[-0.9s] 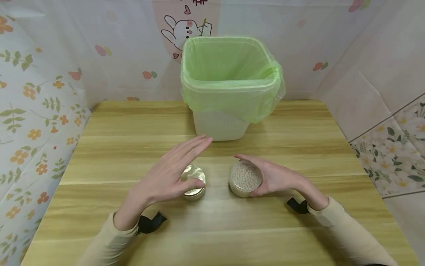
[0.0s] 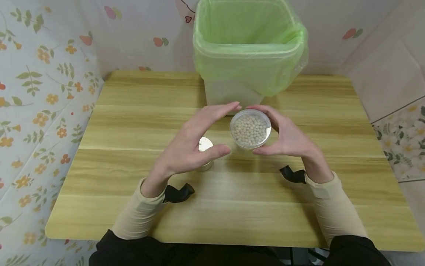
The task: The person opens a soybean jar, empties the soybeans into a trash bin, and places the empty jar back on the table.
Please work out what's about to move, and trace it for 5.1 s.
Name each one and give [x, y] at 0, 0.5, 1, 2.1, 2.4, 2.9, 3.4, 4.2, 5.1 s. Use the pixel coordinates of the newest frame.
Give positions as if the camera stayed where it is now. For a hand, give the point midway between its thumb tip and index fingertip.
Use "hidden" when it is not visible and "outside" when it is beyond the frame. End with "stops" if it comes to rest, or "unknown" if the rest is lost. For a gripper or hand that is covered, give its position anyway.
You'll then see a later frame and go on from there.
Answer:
short clear plastic jar: [250, 133] [244, 134] [244, 130] [246, 140] [245, 128] [245, 135] [242, 144] [242, 128] [285, 107]
translucent plastic lid: [250, 128] [245, 131] [244, 127] [247, 137] [245, 125] [245, 132] [243, 142] [242, 125] [254, 121]
left hand: [239, 125] [251, 131] [251, 128] [248, 139] [246, 127] [244, 128] [252, 143] [247, 123] [258, 117]
right hand: [254, 131] [249, 133] [247, 130] [250, 140] [250, 129] [249, 136] [248, 143] [248, 127] [287, 106]

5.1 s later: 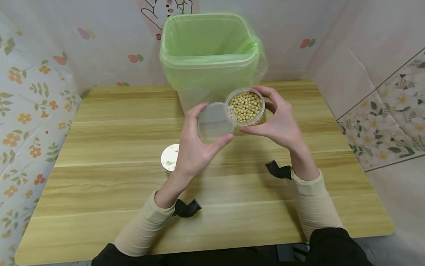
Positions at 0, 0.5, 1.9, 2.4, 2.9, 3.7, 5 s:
short clear plastic jar: [246, 109] [270, 97] [279, 94] [279, 94] [277, 92] [278, 45] [236, 1]
translucent plastic lid: [216, 123] [229, 130] [234, 141] stops
left hand: [222, 119] [234, 127] [239, 140] [239, 136] [234, 116] [169, 58] [170, 57]
right hand: [249, 108] [273, 96] [281, 92] [282, 92] [281, 90] [280, 40] outside

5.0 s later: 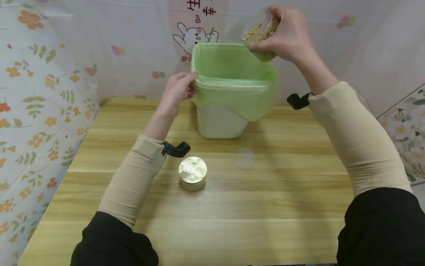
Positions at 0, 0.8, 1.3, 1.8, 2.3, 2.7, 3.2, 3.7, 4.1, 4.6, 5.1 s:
short clear plastic jar: [262, 37] [258, 41] [254, 40] [251, 39] [251, 39] [250, 38] [248, 40] [247, 40] [246, 40] [244, 42] [242, 48]
right hand: [259, 30] [253, 36] [252, 37] [251, 35] [250, 36] [249, 35] [249, 35] [247, 35] [247, 35] [249, 28] [241, 31]

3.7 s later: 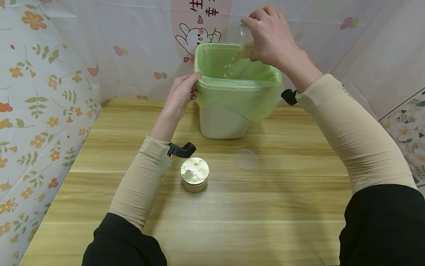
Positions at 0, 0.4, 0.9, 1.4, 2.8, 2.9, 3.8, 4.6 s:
short clear plastic jar: [250, 40] [249, 41] [247, 42] [245, 48] [297, 60] [300, 69] [271, 155] [264, 173]
left hand: [201, 79] [200, 79] [200, 79] [200, 79] [200, 78] [200, 78] [183, 99] [178, 125]
right hand: [250, 35] [250, 35] [252, 28] [244, 31] [301, 55] [303, 64] [273, 154] [266, 174]

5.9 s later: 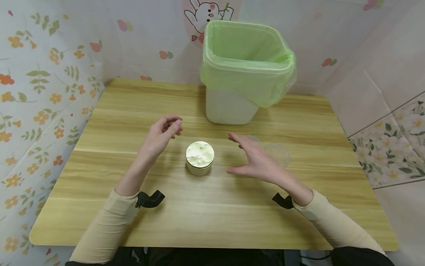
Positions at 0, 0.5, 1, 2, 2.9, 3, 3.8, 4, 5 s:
taller clear plastic jar: [200, 163] [200, 164] [199, 163] [219, 145] [229, 132] [230, 133] [230, 138] [230, 132] [230, 156]
gold metal lid: [200, 154] [200, 153] [199, 154] [219, 136] [230, 123] [232, 124] [231, 128] [231, 122] [233, 144]
left hand: [182, 120] [186, 125] [191, 126] [225, 136] [233, 124] [233, 124] [236, 128] [234, 124] [238, 145]
right hand: [230, 152] [206, 156] [202, 158] [220, 142] [231, 130] [232, 131] [232, 135] [232, 130] [234, 153]

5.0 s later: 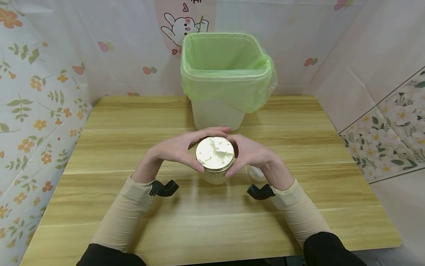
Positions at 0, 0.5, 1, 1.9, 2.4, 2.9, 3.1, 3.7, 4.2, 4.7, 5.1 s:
taller clear plastic jar: [215, 165] [215, 156] [214, 142] [223, 134] [241, 128] [270, 110] [279, 101] [293, 69] [295, 45] [291, 31] [284, 23]
gold metal lid: [215, 153] [215, 145] [212, 134] [185, 133] [182, 142] [185, 153] [184, 155] [182, 157] stops
left hand: [220, 154] [219, 147] [217, 133] [189, 132] [186, 141] [188, 152] [187, 154] [185, 158] [181, 136] [177, 106] [180, 81]
right hand: [218, 161] [216, 152] [215, 139] [225, 133] [242, 126] [271, 108] [280, 99] [295, 66] [295, 41] [293, 25] [285, 15]

